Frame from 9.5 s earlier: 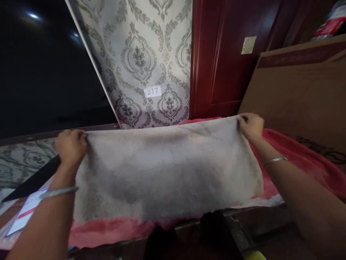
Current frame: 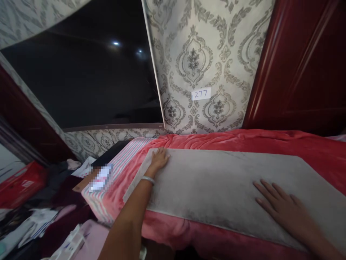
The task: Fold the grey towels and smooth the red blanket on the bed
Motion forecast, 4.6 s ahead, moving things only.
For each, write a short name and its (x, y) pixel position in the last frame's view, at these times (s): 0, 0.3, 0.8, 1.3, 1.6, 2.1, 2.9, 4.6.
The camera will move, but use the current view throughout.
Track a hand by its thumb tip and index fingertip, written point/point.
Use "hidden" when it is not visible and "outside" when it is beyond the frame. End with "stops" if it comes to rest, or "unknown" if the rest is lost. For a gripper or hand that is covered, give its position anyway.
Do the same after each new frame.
grey towel: (230, 188) (230, 188) (230, 188) (230, 188) (230, 188) (230, 188) (230, 188) (241, 199)
left hand: (168, 157)/(165, 151) (166, 157)/(160, 152) (174, 155)/(168, 150) (189, 162)/(186, 154) (189, 161)/(186, 153) (190, 162)/(188, 153) (172, 169)/(172, 160) (143, 177)/(142, 177)
right hand: (258, 202)/(252, 183) (258, 203)/(252, 185) (255, 197)/(252, 183) (233, 165)/(230, 157) (281, 161)/(280, 155) (296, 161)/(296, 157) (262, 185)/(260, 173) (263, 188)/(259, 175)

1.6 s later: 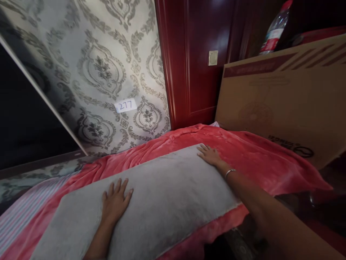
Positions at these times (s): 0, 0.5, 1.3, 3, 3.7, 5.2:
grey towel: (149, 201) (149, 201) (149, 201) (157, 230) (183, 200) (180, 198)
left hand: (129, 190)/(126, 180) (131, 190)/(127, 180) (107, 216)/(106, 201) outside (145, 213)/(151, 200) (118, 227)/(121, 211)
right hand: (197, 154)/(196, 148) (203, 151)/(203, 147) (191, 180)/(189, 169) (193, 183)/(189, 171) (191, 182)/(188, 170) (169, 184)/(160, 174)

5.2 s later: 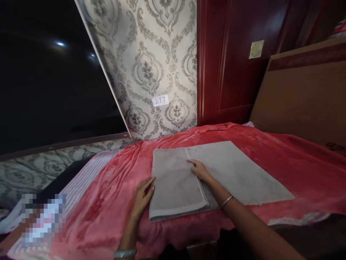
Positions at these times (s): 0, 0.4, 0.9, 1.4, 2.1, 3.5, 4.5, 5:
grey towel: (203, 178) (205, 178) (207, 178) (206, 178) (203, 177) (203, 177) (188, 180) (180, 184)
left hand: (152, 186)/(154, 178) (155, 188)/(156, 178) (157, 189)/(158, 179) (156, 181)/(158, 174) (172, 165)/(168, 157) (175, 191)/(174, 179) (146, 169)/(146, 167) unknown
right hand: (192, 168)/(184, 159) (194, 164)/(187, 155) (196, 167)/(191, 158) (197, 164)/(191, 157) (180, 159)/(181, 151) (183, 168)/(180, 160) (183, 162)/(180, 155) (189, 159)/(188, 152)

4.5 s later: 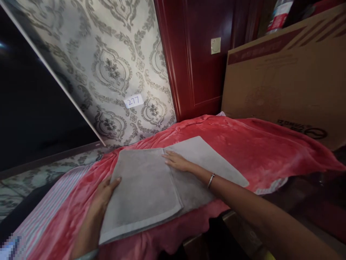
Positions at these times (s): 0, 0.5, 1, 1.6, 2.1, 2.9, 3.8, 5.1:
grey towel: (170, 181) (164, 188) stops
right hand: (165, 162)/(162, 156) (171, 159)/(170, 151) (178, 156)/(177, 150) (173, 154)/(172, 147) (169, 157)/(169, 151) (159, 191)/(158, 177) (216, 175)/(213, 165) (142, 182)/(140, 172)

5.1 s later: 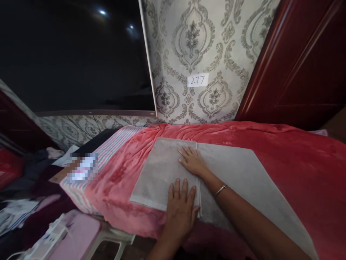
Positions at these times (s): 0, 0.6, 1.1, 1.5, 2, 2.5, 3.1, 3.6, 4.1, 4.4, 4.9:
left hand: (195, 206)/(195, 187) (185, 206)/(194, 195) (161, 165)/(161, 155) (162, 164)/(161, 155) (170, 145)/(170, 143) (172, 148)/(170, 144) (171, 147)/(169, 143) (163, 154)/(164, 148) (163, 160)/(164, 151) stops
right hand: (179, 160)/(178, 151) (176, 159)/(176, 150) (164, 172)/(164, 159) (179, 202)/(174, 183) (174, 152)/(174, 143) (176, 154)/(178, 146) (193, 161)/(193, 153) (170, 176)/(167, 165) (177, 203)/(167, 190) (193, 221)/(182, 202) (176, 212)/(171, 190)

